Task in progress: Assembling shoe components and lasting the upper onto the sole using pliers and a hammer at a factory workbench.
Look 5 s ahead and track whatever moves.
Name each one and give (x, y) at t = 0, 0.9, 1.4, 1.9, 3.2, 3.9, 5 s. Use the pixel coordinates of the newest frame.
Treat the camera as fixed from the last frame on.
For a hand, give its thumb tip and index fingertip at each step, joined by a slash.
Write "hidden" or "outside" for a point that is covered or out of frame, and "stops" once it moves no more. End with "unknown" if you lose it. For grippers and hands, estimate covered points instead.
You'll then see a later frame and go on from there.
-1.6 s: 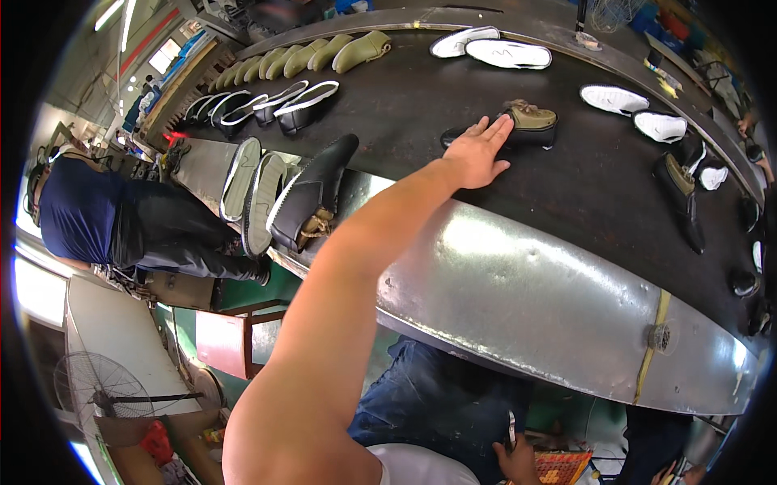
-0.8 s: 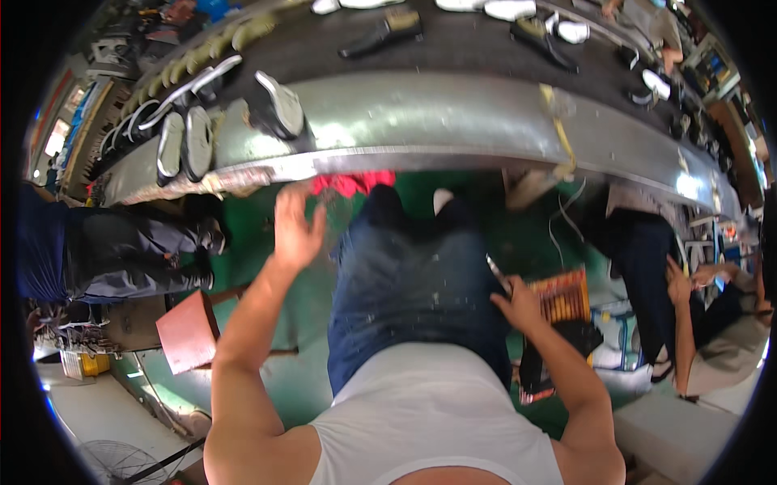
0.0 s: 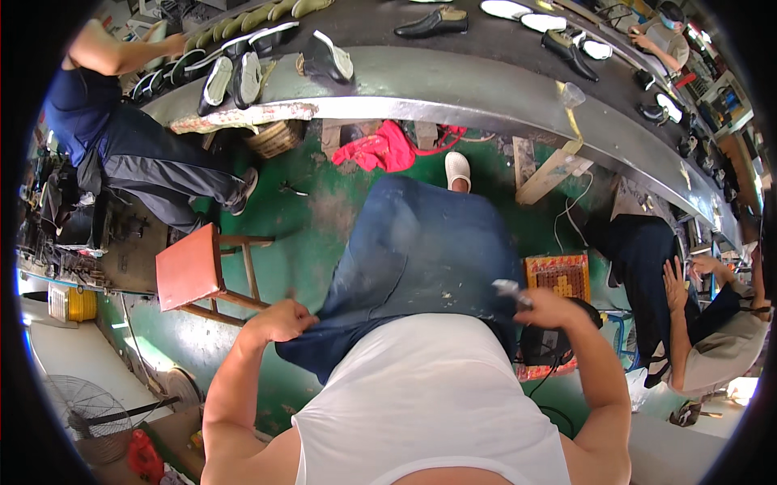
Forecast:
metal lasting pliers: (512, 292) (512, 262) (527, 240) (516, 233) (504, 192) (480, 228) (504, 215)
black shoe with white insole: (328, 58) (334, 62) (440, 247) (431, 224) (457, 214) (461, 217) (469, 204)
left hand: (312, 308)/(298, 312) (334, 75)/(329, 84) (401, 282)/(409, 237) (457, 191)/(458, 180) (451, 189)/(458, 184) (452, 196)/(453, 181) (460, 216)/(460, 180)
right hand: (519, 319)/(526, 312) (502, 287)/(507, 283) (514, 264)/(516, 262) (507, 260)/(504, 255) (501, 210)/(495, 211) (479, 246)/(474, 249) (488, 240)/(492, 227)

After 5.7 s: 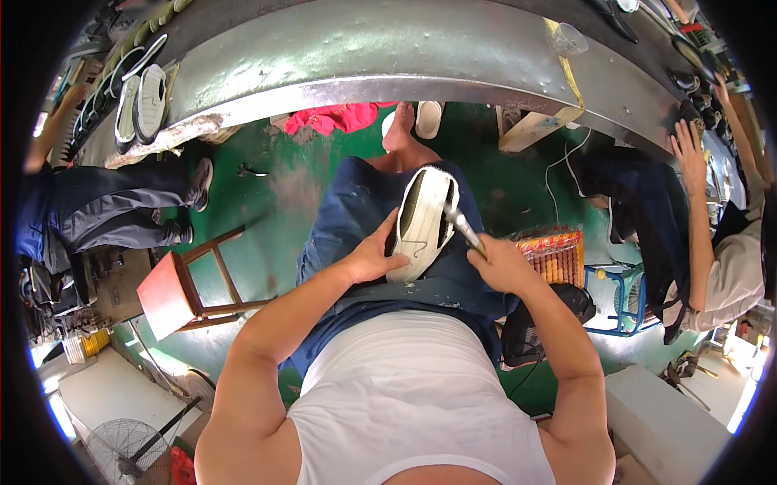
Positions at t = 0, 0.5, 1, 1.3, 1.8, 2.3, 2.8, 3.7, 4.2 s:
metal lasting pliers: (465, 229) (426, 252) (437, 227) (452, 225) (444, 205) (481, 238) (442, 239) (436, 229) (444, 234)
black shoe with white insole: (422, 224) (426, 223) (428, 220) (430, 219) (424, 221) (396, 193) (410, 228) (417, 228) (417, 231)
left hand: (407, 259)/(403, 211) (384, 218)/(395, 215) (398, 224)/(397, 203) (413, 236)/(421, 207) (412, 257)/(411, 209) (398, 200)/(387, 146) (392, 234)/(393, 221) (409, 213)/(406, 194) (412, 222)/(425, 198)
right hand: (471, 256)/(480, 248) (451, 272)/(454, 263) (454, 249)/(462, 236) (466, 247)/(477, 245) (449, 227)/(462, 229) (470, 263)/(469, 250) (459, 271)/(455, 250) (447, 252)/(454, 246) (445, 251)/(439, 260)

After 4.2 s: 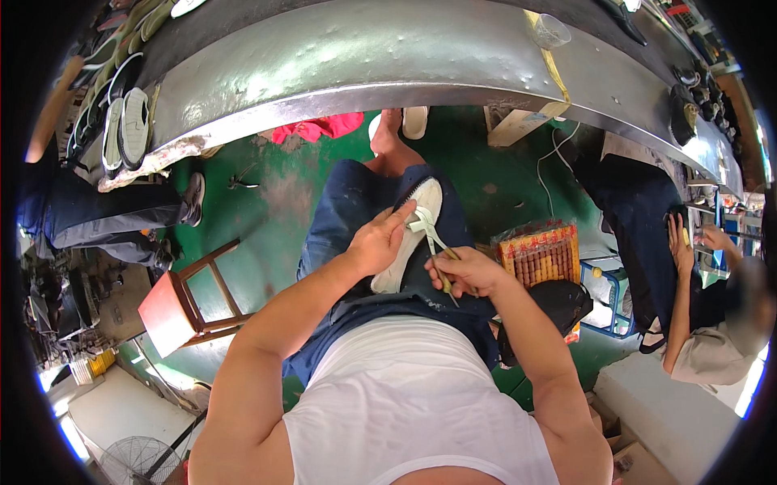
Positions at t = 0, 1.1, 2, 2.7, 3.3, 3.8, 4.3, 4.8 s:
metal lasting pliers: (433, 240) (410, 264) (457, 241) (460, 168) (491, 53) (491, 53) (479, 51) (476, 49)
black shoe with white insole: (407, 236) (404, 233) (395, 219) (338, 100) (336, 104) (344, 103) outside outside
left hand: (402, 228)/(414, 203) (411, 228)/(407, 207) (382, 240)/(380, 206) (308, 97)/(374, 83) (304, 112)/(364, 97) (301, 122)/(372, 113) outside outside
right hand: (436, 256)/(430, 265) (434, 282)/(443, 271) (459, 258)/(455, 266) (473, 196)/(488, 179) (341, 134)/(331, 118) (399, 91)/(396, 94) (468, 83)/(490, 52) (472, 91)/(488, 52)

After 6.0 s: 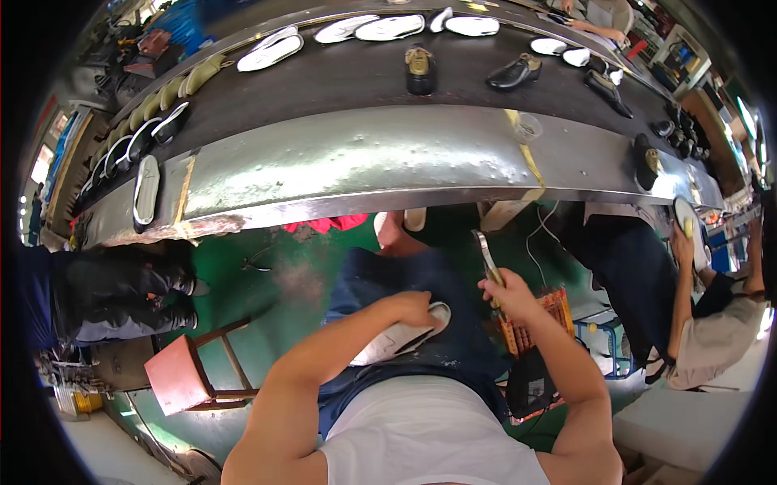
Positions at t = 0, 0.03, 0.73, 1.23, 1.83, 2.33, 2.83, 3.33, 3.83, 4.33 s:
metal lasting pliers: (488, 261) (489, 262) (419, 306) (398, 301) (391, 284) (423, 307) (430, 322) (416, 329) (435, 301) (429, 289)
black shoe with white insole: (401, 336) (400, 334) (389, 315) (378, 316) (381, 317) (393, 310) (418, 311) stops
left hand: (435, 328)/(424, 299) (440, 321)/(428, 298) (386, 286)/(384, 258) (370, 285)/(374, 265) (374, 285)/(373, 262) (379, 325)/(380, 279) (401, 341)/(409, 299) (382, 301)/(393, 303) (407, 314)/(408, 287) (411, 328)/(409, 296)
right hand: (487, 281)/(487, 276) (485, 288)/(484, 285) (424, 334)/(417, 329) (415, 326)/(414, 314) (405, 307)/(412, 304) (410, 325)/(417, 317) (452, 335)/(446, 315) (434, 345)/(438, 333) (450, 320)/(455, 312) (436, 303)/(451, 302)

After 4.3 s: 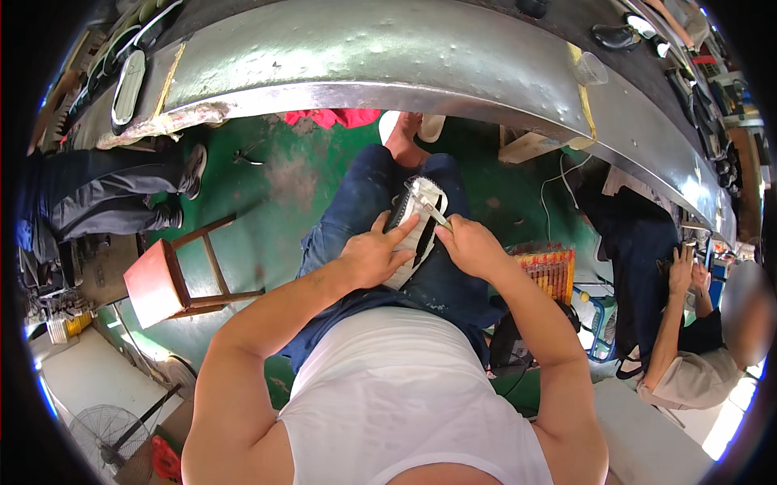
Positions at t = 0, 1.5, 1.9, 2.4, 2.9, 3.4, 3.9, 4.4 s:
metal lasting pliers: (435, 215) (441, 242) (428, 233) (439, 246) (449, 208) (428, 265) (436, 276) (439, 291)
left hand: (404, 253)/(409, 215) (404, 231)/(405, 221) (391, 205)/(409, 206) (417, 210)/(414, 197) (429, 217)/(409, 201) (430, 220)/(411, 205) (420, 235)/(405, 206) (416, 256)/(394, 205)
right hand: (438, 230)/(455, 233) (453, 267)/(455, 250) (442, 254)/(451, 253) (446, 264)/(434, 269) (456, 230)/(467, 236) (457, 285)/(452, 260) (455, 293)/(458, 287) (452, 310)/(459, 315)

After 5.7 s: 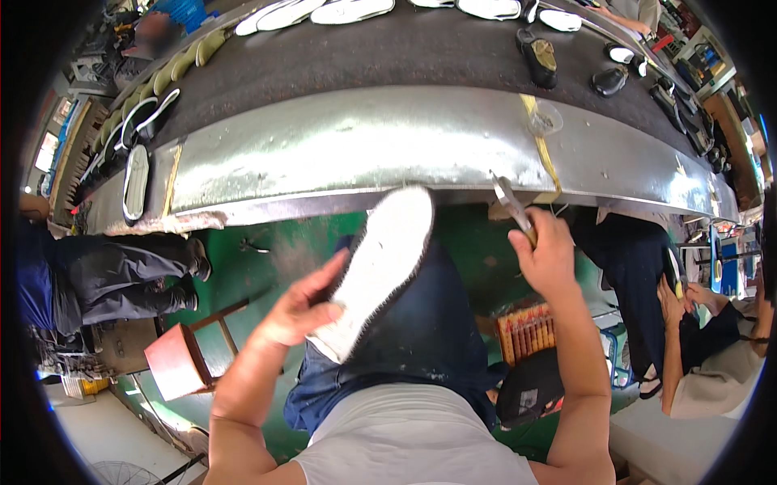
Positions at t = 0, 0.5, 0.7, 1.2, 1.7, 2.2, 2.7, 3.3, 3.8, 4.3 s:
metal lasting pliers: (514, 207) (491, 151) (492, 158) (500, 183) (519, 169) (523, 153) (495, 134) (431, 268) (399, 271) (449, 285)
black shoe with white insole: (374, 272) (419, 38) (436, 38) (436, 38) (436, 38) (436, 38) (436, 38) (436, 38) hidden hidden
black shoe with white insole: (136, 183) (136, 183) (136, 183) (136, 183) (136, 183) (136, 182) (128, 211) (395, 310) (406, 316) (404, 311)
black shoe with white insole: (353, 11) (353, 11) (353, 11) (386, 11) (337, 51) (255, 138) stops
black shoe with white insole: hidden outside outside outside (305, 31) (218, 132) stops
left hand: (342, 311)/(346, 252) (415, 62)/(430, 41) (385, 18)/(378, 6) (366, 18)/(337, 12) (309, 57)/(287, 64) (135, 206)/(111, 213) (119, 212)/(91, 214) (400, 290)/(400, 248) (392, 303)/(417, 250) (404, 277)/(405, 253)
right hand: (510, 233)/(528, 212) (495, 166)/(513, 145) (497, 175)/(515, 152) (501, 197)/(519, 166) (524, 182)/(532, 157) (528, 169)/(541, 148) (503, 149)/(520, 133) (414, 306)/(429, 280) (430, 284)/(422, 263) (448, 316)/(453, 315)

